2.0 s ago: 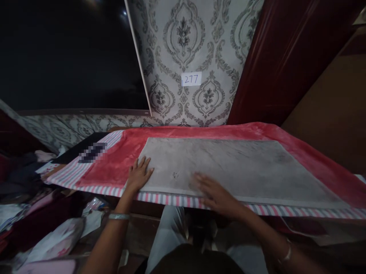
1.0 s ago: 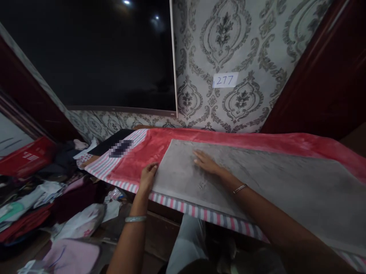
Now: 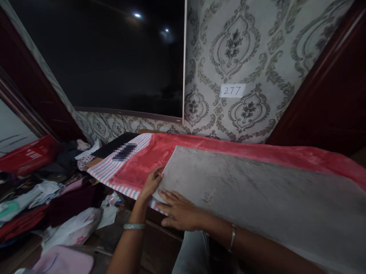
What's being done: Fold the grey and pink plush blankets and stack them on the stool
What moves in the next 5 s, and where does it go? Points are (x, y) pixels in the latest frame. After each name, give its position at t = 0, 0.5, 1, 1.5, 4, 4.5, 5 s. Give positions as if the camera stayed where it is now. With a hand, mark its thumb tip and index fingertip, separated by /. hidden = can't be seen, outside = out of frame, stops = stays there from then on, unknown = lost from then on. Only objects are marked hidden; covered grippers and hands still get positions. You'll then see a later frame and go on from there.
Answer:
left hand: (165, 174)/(164, 167) (178, 162)/(176, 152) (197, 159)/(193, 152) (197, 157)/(193, 150) unknown
right hand: (160, 219)/(154, 198) (217, 171)/(218, 162) (227, 168)/(227, 159) (311, 180)/(316, 175) (314, 168)/(315, 163) (330, 178)/(330, 171) outside

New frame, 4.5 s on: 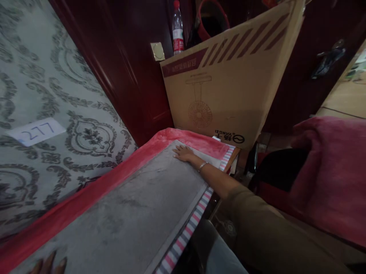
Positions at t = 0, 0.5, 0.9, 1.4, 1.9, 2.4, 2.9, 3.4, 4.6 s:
right hand: (173, 156)/(173, 150) (193, 169)/(190, 160) (196, 170)/(193, 161) (180, 192)/(176, 179) (177, 222)/(168, 208) (146, 272)/(137, 251) (150, 269)/(138, 252) (149, 267)/(140, 249) (139, 215)/(136, 202)

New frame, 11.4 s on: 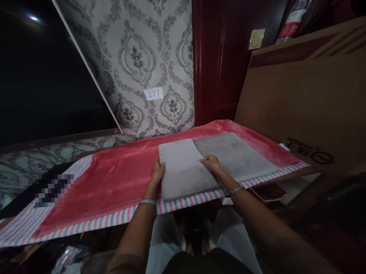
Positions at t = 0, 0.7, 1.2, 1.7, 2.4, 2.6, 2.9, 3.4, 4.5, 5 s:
right hand: (201, 161)/(203, 164) (201, 162)/(203, 158) (202, 168)/(202, 159) (204, 170)/(200, 163) (205, 170)/(200, 164) (193, 181)/(191, 165) (195, 183)/(193, 168) (196, 184)/(194, 170) (264, 156)/(266, 160) (241, 140)/(239, 144)

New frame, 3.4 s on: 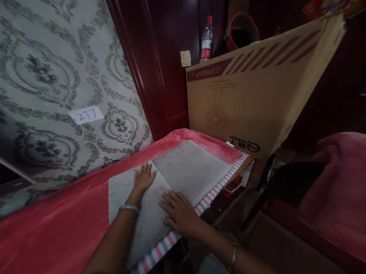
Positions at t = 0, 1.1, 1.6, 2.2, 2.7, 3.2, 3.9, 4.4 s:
grey plush blanket: (169, 186) (170, 185) (166, 194) (158, 199) (154, 201) (154, 202) stops
left hand: (155, 172)/(151, 166) (157, 172)/(153, 165) (150, 165)/(153, 168) (134, 181)/(132, 176) (128, 188)/(127, 173) (122, 196)/(122, 182) (121, 196)/(122, 186) (119, 199)/(119, 188)
right hand: (163, 226)/(158, 205) (220, 162)/(222, 166) (198, 154)/(197, 158) (155, 230)/(140, 222) (149, 228)/(131, 221) (141, 240)/(125, 235) (138, 245)/(123, 243) (135, 251)/(119, 246)

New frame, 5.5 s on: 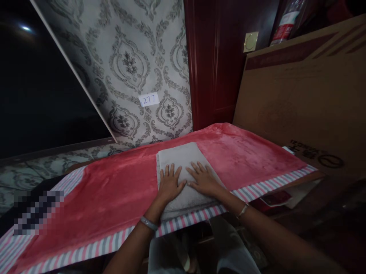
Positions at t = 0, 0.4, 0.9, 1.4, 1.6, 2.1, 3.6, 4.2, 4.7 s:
left hand: (185, 182)/(181, 168) (187, 159)/(188, 153) (198, 155)/(198, 148) (197, 151)/(196, 146) (198, 152)/(197, 145) (199, 152)/(198, 145) (179, 192)/(177, 176) (169, 207)/(172, 200) (168, 209)/(167, 209)
right hand: (189, 182)/(187, 167) (187, 184)/(186, 169) (187, 183)/(186, 169) (190, 182)/(187, 169) (194, 170)/(194, 158) (202, 184)/(199, 169) (188, 213)/(179, 196) (187, 206)/(180, 196) (180, 210)/(172, 202)

